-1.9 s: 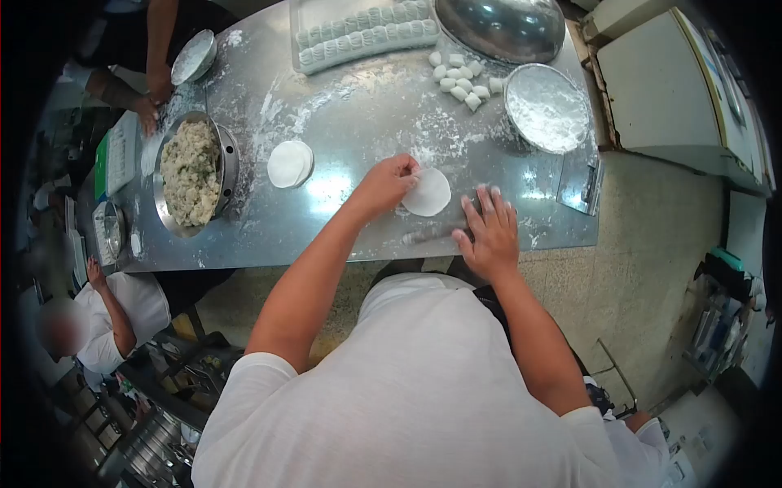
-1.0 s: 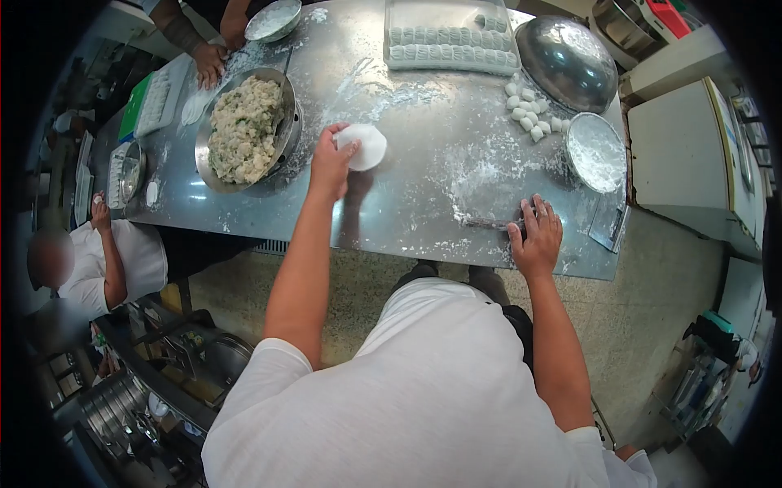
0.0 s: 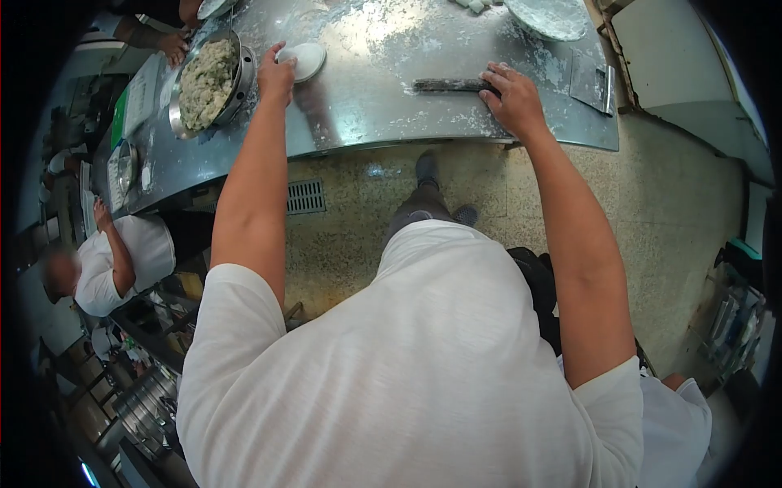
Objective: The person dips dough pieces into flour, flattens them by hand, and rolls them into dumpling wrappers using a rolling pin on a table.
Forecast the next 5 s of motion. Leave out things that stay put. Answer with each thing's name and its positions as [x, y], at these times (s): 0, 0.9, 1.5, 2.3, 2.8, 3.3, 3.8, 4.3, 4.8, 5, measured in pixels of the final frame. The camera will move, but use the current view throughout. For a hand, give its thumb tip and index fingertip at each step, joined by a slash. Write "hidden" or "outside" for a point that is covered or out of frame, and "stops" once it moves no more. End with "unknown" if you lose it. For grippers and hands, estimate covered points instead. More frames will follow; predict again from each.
dark wooden rolling pin: [459, 85] [460, 85] [457, 80] [462, 58] [476, 58] [477, 59] [461, 64] [455, 78] [456, 74] [452, 84]
white dough piece: outside outside outside outside [474, 2] [451, 23] [429, 47] [427, 47] [426, 48] [429, 56]
left hand: [296, 54]/[283, 40] [360, 27]/[359, 15] [503, 7]/outside outside [534, 22]/[535, 24] [540, 26]/[540, 19] [423, 48]/[433, 41] [462, 38]/[465, 12] [432, 26]/[437, 12] [418, 53]/[420, 47]
right hand: [481, 89]/[482, 73] [480, 92]/[483, 75] [472, 86]/[475, 70] [481, 64]/[483, 49] [481, 64]/[484, 46] [479, 65]/[482, 46] [479, 70]/[480, 52] [478, 82]/[481, 64] [474, 78]/[480, 58] [476, 88]/[482, 65]

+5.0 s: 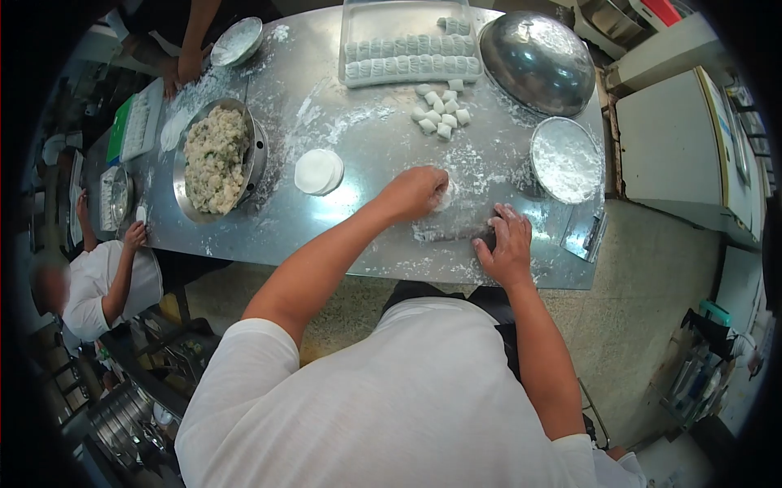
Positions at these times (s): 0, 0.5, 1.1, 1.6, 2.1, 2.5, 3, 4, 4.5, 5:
dark wooden rolling pin: [459, 231] [470, 200] [472, 239] [468, 233] [466, 236] [462, 206] [462, 215] [467, 220] [466, 230] [464, 239]
white dough piece: [444, 195] [452, 205] [461, 216] [455, 217] [452, 215] [455, 200] [453, 211] [455, 213] stops
left hand: [435, 194]/[438, 186] [450, 198]/[448, 194] [445, 204]/[444, 197] [449, 206]/[446, 199] [442, 201]/[439, 196] [447, 193]/[444, 188] [447, 193]/[444, 187] [449, 192]/[447, 185] [444, 195]/[442, 188] [440, 200]/[440, 188]
right hand: [480, 238]/[491, 217] [466, 174]/[483, 142] [470, 217]/[486, 186] [468, 222]/[486, 191] [467, 227]/[490, 196] [462, 174]/[486, 143] [463, 194]/[487, 164] [466, 208]/[487, 176] [465, 214]/[487, 184] [465, 228]/[485, 197]

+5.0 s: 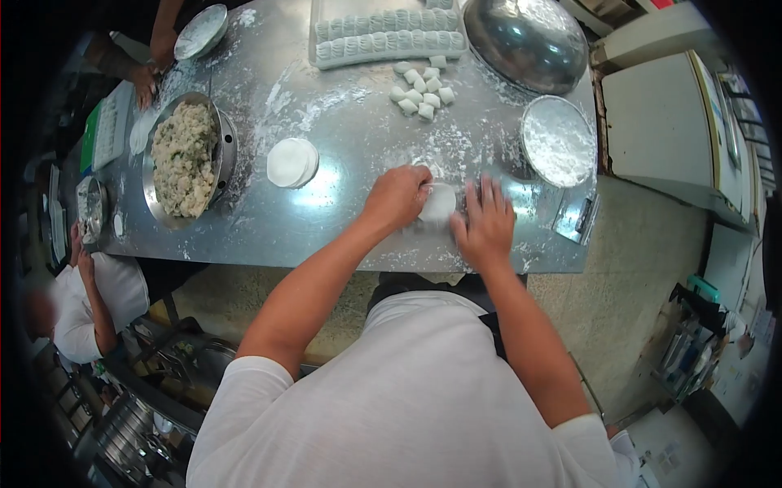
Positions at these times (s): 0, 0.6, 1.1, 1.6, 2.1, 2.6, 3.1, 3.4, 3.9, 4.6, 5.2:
dark wooden rolling pin: [451, 226] [451, 244] [449, 243] [448, 240] [446, 239] [448, 244] [455, 226] [457, 228] [460, 229] stops
white dough piece: [437, 204] [433, 208] [430, 207] [427, 205] [426, 208] [417, 205] [289, 161] stops
white dough piece: [408, 106] [408, 106] [408, 106] [408, 106] [408, 106] [408, 106] [408, 106] [408, 106] [408, 109] [462, 100] hidden
left hand: [424, 186]/[424, 174] [419, 194]/[419, 182] [412, 195]/[415, 186] [411, 199]/[412, 188] [411, 196]/[415, 183] [407, 200]/[410, 193] [273, 158]/[263, 143] [375, 127]/[369, 104] [410, 112]/[411, 99] [467, 97]/[473, 88] [553, 150]/[548, 149]
right hand: [452, 215]/[472, 181] [453, 229]/[472, 192] [452, 229]/[472, 195] [454, 236]/[473, 202] [450, 234]/[468, 200] [453, 238]/[464, 206] [464, 221]/[474, 193] [459, 228]/[471, 195] [462, 226]/[477, 197] stops

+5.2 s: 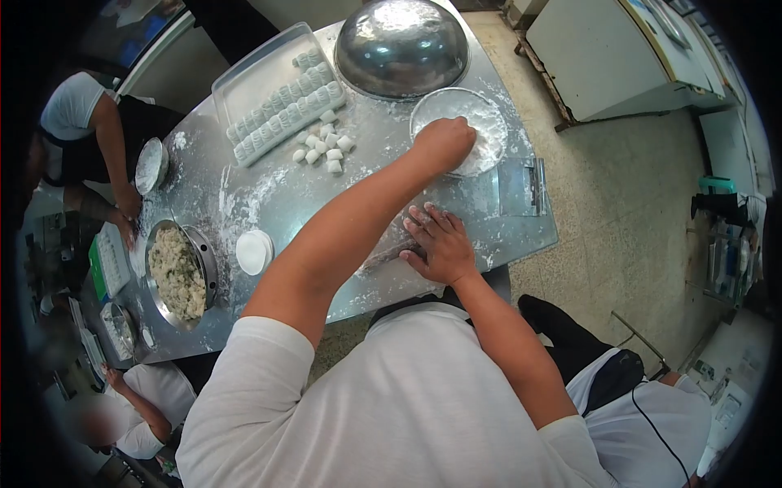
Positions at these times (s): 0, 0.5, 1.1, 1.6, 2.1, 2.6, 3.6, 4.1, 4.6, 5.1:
dark wooden rolling pin: [404, 250] [407, 244] [395, 248] [396, 247] [395, 246] [403, 256] [384, 226] [392, 238] [395, 249] [398, 254]
white dough piece: hidden hidden [350, 224] [347, 225] [344, 225] [370, 216] [381, 234] stops
left hand: [461, 140]/[459, 142] [452, 135]/[452, 136] [353, 228]/[347, 217] [368, 199]/[361, 168] [334, 223]/[336, 210] [363, 223]/[361, 214] [369, 222]/[366, 216] [368, 224]/[365, 217] stops
right hand: [406, 249]/[410, 219] [405, 245]/[407, 217] [406, 247]/[405, 218] [406, 250]/[405, 219] [406, 248]/[405, 218] [409, 261]/[407, 235] [377, 205]/[389, 165] [391, 230]/[399, 192] [396, 239]/[402, 200] [397, 245]/[404, 208]

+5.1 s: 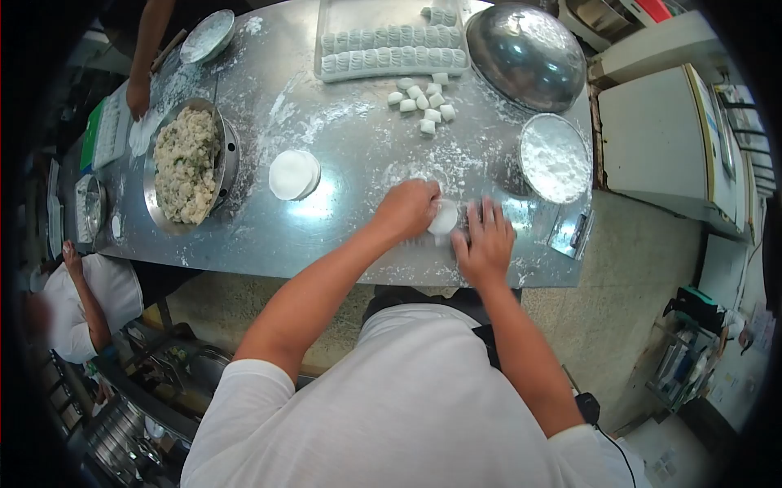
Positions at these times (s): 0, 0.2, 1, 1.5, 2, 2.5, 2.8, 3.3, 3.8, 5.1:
dark wooden rolling pin: [450, 240] [449, 220] [450, 253] [448, 259] [448, 257] [446, 256] [450, 212] [450, 213] [447, 213] [456, 247]
white dough piece: [442, 216] [438, 215] [439, 219] [436, 220] [437, 222] [434, 222] [436, 207] [436, 205] [433, 204] [293, 173]
left hand: [433, 201]/[430, 193] [431, 215]/[428, 210] [434, 203]/[432, 193] [427, 204]/[425, 195] [426, 208]/[425, 195] [423, 206]/[424, 196] [431, 197]/[435, 185] [429, 197]/[434, 183] [429, 199]/[431, 187] [426, 135]/[427, 117]
right hand: [453, 231]/[474, 200] [453, 199]/[476, 164] [455, 244]/[474, 213] [452, 242]/[472, 209] [453, 249]/[474, 216] [452, 255]/[471, 223] [451, 181]/[473, 149] [453, 183]/[477, 150] [447, 178]/[466, 145] [462, 240]/[476, 213]

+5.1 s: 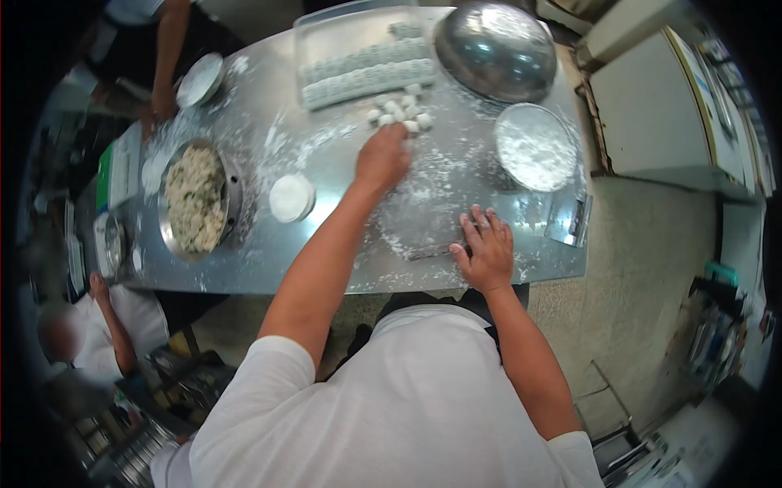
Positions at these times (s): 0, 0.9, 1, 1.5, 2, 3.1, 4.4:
white dough piece: [406, 142] hidden hidden hidden hidden [400, 205] [434, 232]
left hand: [406, 145]/[404, 128] [521, 162]/[525, 157] [524, 158]/[528, 153] [516, 156]/[520, 154] [426, 175]/[431, 158] [403, 171]/[407, 163] [423, 222]/[422, 217]

